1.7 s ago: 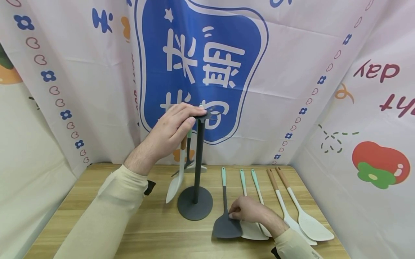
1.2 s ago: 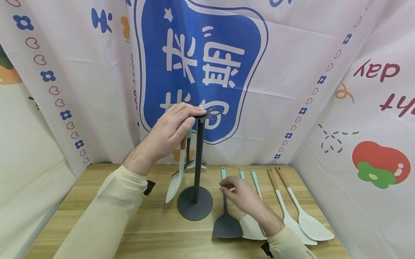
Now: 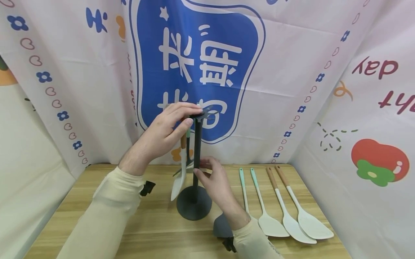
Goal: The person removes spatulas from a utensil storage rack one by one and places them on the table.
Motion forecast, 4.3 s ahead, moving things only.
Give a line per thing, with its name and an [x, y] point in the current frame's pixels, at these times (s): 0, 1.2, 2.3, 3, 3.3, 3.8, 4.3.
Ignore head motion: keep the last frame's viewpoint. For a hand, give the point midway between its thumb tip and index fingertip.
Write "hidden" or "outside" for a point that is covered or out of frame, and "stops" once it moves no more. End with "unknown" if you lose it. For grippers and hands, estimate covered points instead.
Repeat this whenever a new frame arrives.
white spatula with wooden handle: [184, 160] [184, 160] [185, 159] [185, 159] [184, 159] [178, 159] [172, 162]
left hand: [190, 117] [170, 144] [179, 157] [180, 157] [179, 157] [173, 157] [168, 159]

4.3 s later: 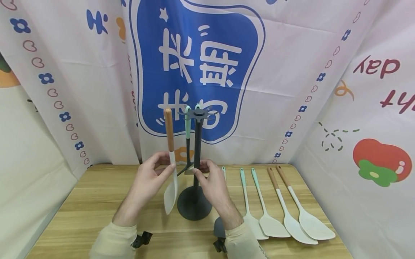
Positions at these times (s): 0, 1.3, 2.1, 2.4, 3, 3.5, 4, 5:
white spatula with wooden handle: [172, 162] [167, 180] [167, 192] [168, 195] [168, 198] [168, 200] stops
left hand: [168, 160] [163, 173] [165, 183] [166, 185] [166, 189] [164, 191] [164, 195] [165, 180]

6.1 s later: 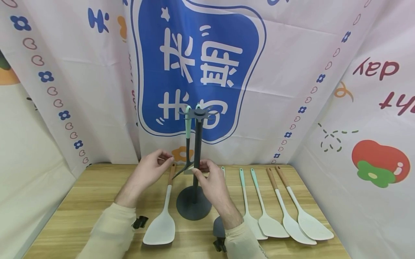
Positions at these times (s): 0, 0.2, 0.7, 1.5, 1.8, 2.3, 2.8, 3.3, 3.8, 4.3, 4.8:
dark gray spatula with mint handle: [188, 145] [188, 145] [188, 145] [188, 145] [186, 145] [183, 142] [176, 142] [169, 147] [160, 156] [154, 163] [150, 173]
left hand: [168, 158] [170, 155] [178, 150] [184, 148] [183, 148] [180, 145] [174, 145] [167, 149] [158, 156] [153, 164] [149, 172]

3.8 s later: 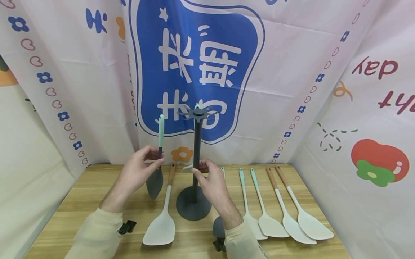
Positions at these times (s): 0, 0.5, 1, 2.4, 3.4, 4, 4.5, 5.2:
dark gray spatula with mint handle: [160, 157] [153, 164] [149, 174] [141, 199] [141, 204] stops
left hand: [157, 157] [152, 164] [148, 173] [144, 191] [143, 195] [140, 195] [139, 196] [144, 190]

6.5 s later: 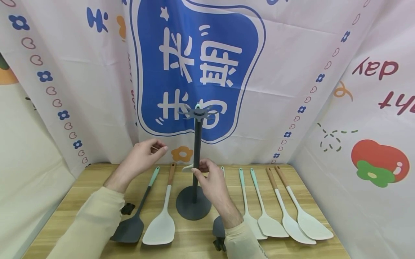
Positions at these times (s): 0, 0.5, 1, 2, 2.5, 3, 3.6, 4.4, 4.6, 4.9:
white spatula with mint handle: [193, 163] [193, 163] [193, 163] [195, 142] [194, 138] [193, 136] [185, 136] [169, 146] [162, 148] [153, 152]
left hand: [162, 148] [172, 135] [185, 134] [193, 136] [192, 134] [189, 128] [182, 128] [165, 132] [161, 134] [153, 138]

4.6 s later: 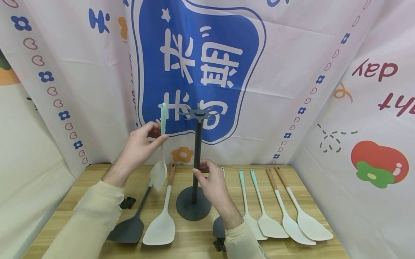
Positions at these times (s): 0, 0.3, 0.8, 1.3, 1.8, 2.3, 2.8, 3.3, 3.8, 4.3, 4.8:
white spatula with mint handle: [163, 148] [154, 152] [141, 158] [131, 164] [120, 170] [110, 179] [108, 190] [114, 193] [117, 194] [118, 196] hidden
left hand: [161, 134] [154, 138] [141, 143] [128, 148] [116, 154] [106, 162] [109, 169] [117, 172] [120, 174] [122, 177] unknown

